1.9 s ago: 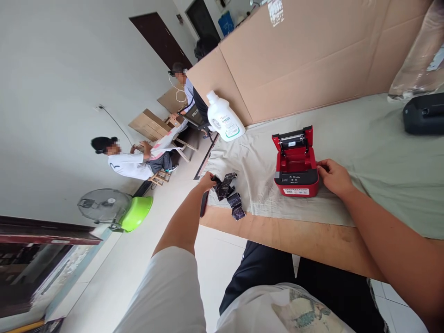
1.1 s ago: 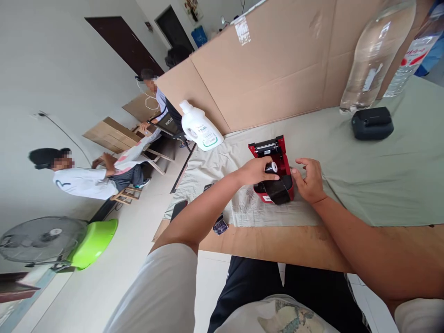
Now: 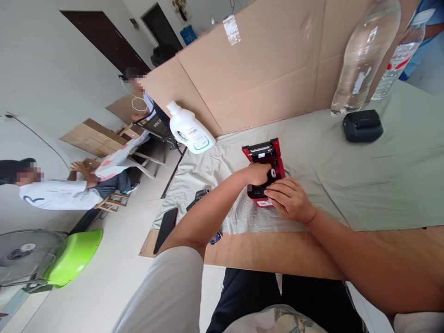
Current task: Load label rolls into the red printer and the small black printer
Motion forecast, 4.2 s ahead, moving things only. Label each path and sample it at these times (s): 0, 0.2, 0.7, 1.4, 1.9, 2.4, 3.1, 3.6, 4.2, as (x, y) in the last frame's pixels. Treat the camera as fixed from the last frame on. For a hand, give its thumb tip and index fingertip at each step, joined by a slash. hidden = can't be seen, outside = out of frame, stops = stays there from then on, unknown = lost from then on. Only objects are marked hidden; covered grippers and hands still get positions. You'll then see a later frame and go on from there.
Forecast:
red label printer with black lid: (266, 179) (266, 180) (266, 180) (266, 180) (267, 182) (265, 179) (267, 181) (257, 171) hidden
black label roll with white core: (270, 174) (269, 174) (267, 175) (267, 177) (263, 180) hidden hidden hidden hidden
left hand: (265, 178)/(268, 175) (266, 180)/(269, 171) (270, 175)/(271, 170) (270, 171)/(274, 174) (245, 169)/(253, 159) (251, 192)/(255, 181) (251, 188)/(249, 179) (242, 177)/(241, 168) unknown
right hand: (271, 198)/(263, 195) (270, 197)/(262, 195) (269, 197)/(261, 196) (267, 199)/(259, 196) (265, 200)/(263, 190) (264, 200)/(273, 171) (287, 176)/(284, 167) (278, 181)/(273, 171) (272, 190)/(267, 185)

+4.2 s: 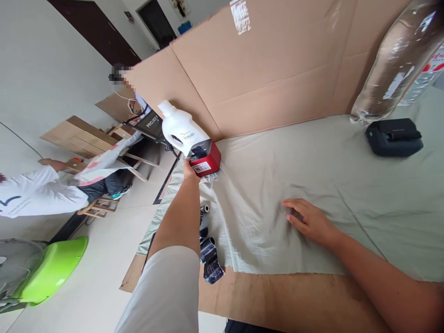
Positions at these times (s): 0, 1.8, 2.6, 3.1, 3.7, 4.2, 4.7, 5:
small black printer: (393, 138) (273, 196) (287, 199) (289, 202) (293, 217) (293, 215) (291, 220) (291, 220)
right hand: (288, 215)/(280, 206) (266, 225)/(270, 199) (289, 200)/(298, 175) (293, 201)/(296, 179) (304, 188)/(309, 201) (298, 192)/(299, 198) (295, 206)/(289, 200) (297, 204)/(286, 203)

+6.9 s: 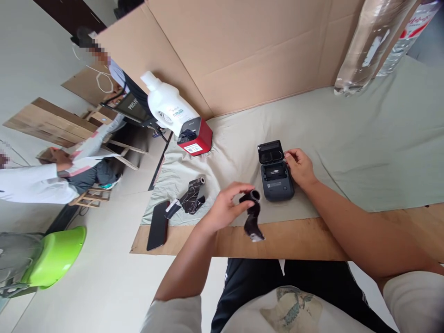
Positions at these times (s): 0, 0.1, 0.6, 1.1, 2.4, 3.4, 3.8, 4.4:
small black printer: (276, 178) (276, 177) (277, 177) (276, 178) (275, 172) (358, 105) stops
dark patterned label roll: (250, 199) (267, 184) (276, 173) (274, 175) hidden hidden hidden hidden
left hand: (252, 201)/(254, 190) (268, 188)/(270, 177) (278, 174)/(278, 170) (272, 179)/(261, 162) (254, 166)/(258, 167) (274, 186)/(278, 179) (231, 146)/(217, 140) (204, 138)/(182, 133)
right hand: (285, 154)/(284, 155) (285, 154)/(284, 155) (285, 154)/(284, 155) (291, 148)/(279, 153) (268, 190)/(264, 165) (279, 158)/(283, 146) (267, 174)/(266, 172) (265, 175)/(264, 177)

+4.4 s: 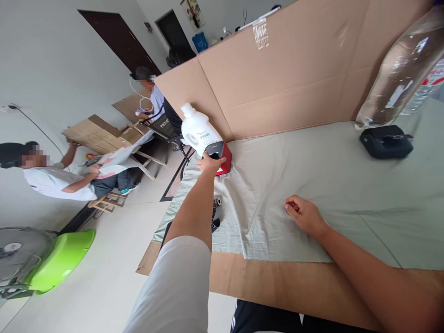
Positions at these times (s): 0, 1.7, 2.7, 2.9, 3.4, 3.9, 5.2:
red label printer with black lid: (219, 158) (291, 192) (287, 192) (288, 191) (291, 192) stops
black label roll with white core: hidden hidden (290, 186) (290, 186) (288, 185) (287, 183) (201, 211)
left hand: (226, 160)/(206, 154) (291, 214)/(268, 192) (268, 197)/(262, 184) (274, 183)/(276, 176) (288, 188)/(285, 184) (284, 192)/(289, 181) (217, 211)/(221, 201)
right hand: (286, 205)/(285, 206) (319, 190)/(306, 175) (294, 211)/(298, 206) (289, 215)/(295, 202) (315, 209)/(305, 199) (326, 197)/(314, 190) (321, 196)/(309, 191)

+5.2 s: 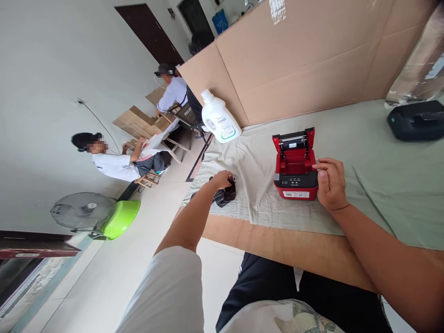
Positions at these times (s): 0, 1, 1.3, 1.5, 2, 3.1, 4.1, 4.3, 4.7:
red label printer with black lid: (296, 173) (294, 169) (294, 169) (295, 171) (295, 170) (290, 165) (241, 143) (233, 139) (233, 139)
small black printer: (418, 121) (418, 121) (418, 121) (418, 121) (418, 121) (418, 121) (418, 121) (418, 121) (407, 118)
black marbled label roll: (230, 180) (298, 167) (296, 169) (296, 169) hidden hidden hidden hidden hidden
left hand: (230, 186)/(234, 179) (298, 164)/(302, 165) (290, 143)/(290, 133) (282, 159)/(286, 148) (284, 182)/(286, 169) (277, 171)/(273, 161) unknown
right hand: (322, 171)/(312, 168) (293, 187)/(296, 181) (293, 187)/(294, 184) (292, 188)/(293, 185) (290, 186)/(304, 166) (312, 168)/(306, 165) (300, 176)/(297, 177) (297, 181)/(295, 184) (382, 119)/(418, 104)

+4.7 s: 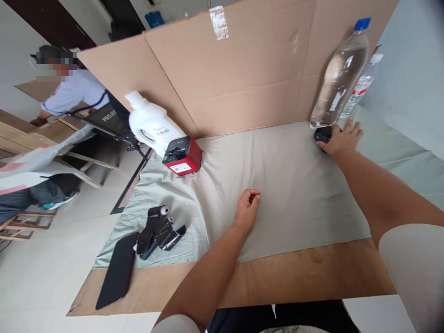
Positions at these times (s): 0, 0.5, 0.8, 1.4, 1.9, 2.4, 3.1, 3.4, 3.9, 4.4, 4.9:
small black printer: (326, 137) (271, 168) (244, 186) (254, 187) (257, 190) (261, 206) stops
dark patterned label roll: hidden hidden hidden hidden hidden (261, 202) (259, 199) (260, 200) (260, 201) (205, 227) (197, 235)
left hand: (259, 195)/(259, 194) (247, 185)/(252, 182) (234, 182)/(244, 176) (241, 184)/(246, 177) (243, 184)/(247, 181) unknown
right hand: (313, 138)/(330, 127) (270, 175)/(278, 157) (244, 199)/(254, 176) (257, 190)/(263, 167) (258, 191)/(263, 168) (270, 176)/(271, 188) (264, 185)/(267, 190) stops

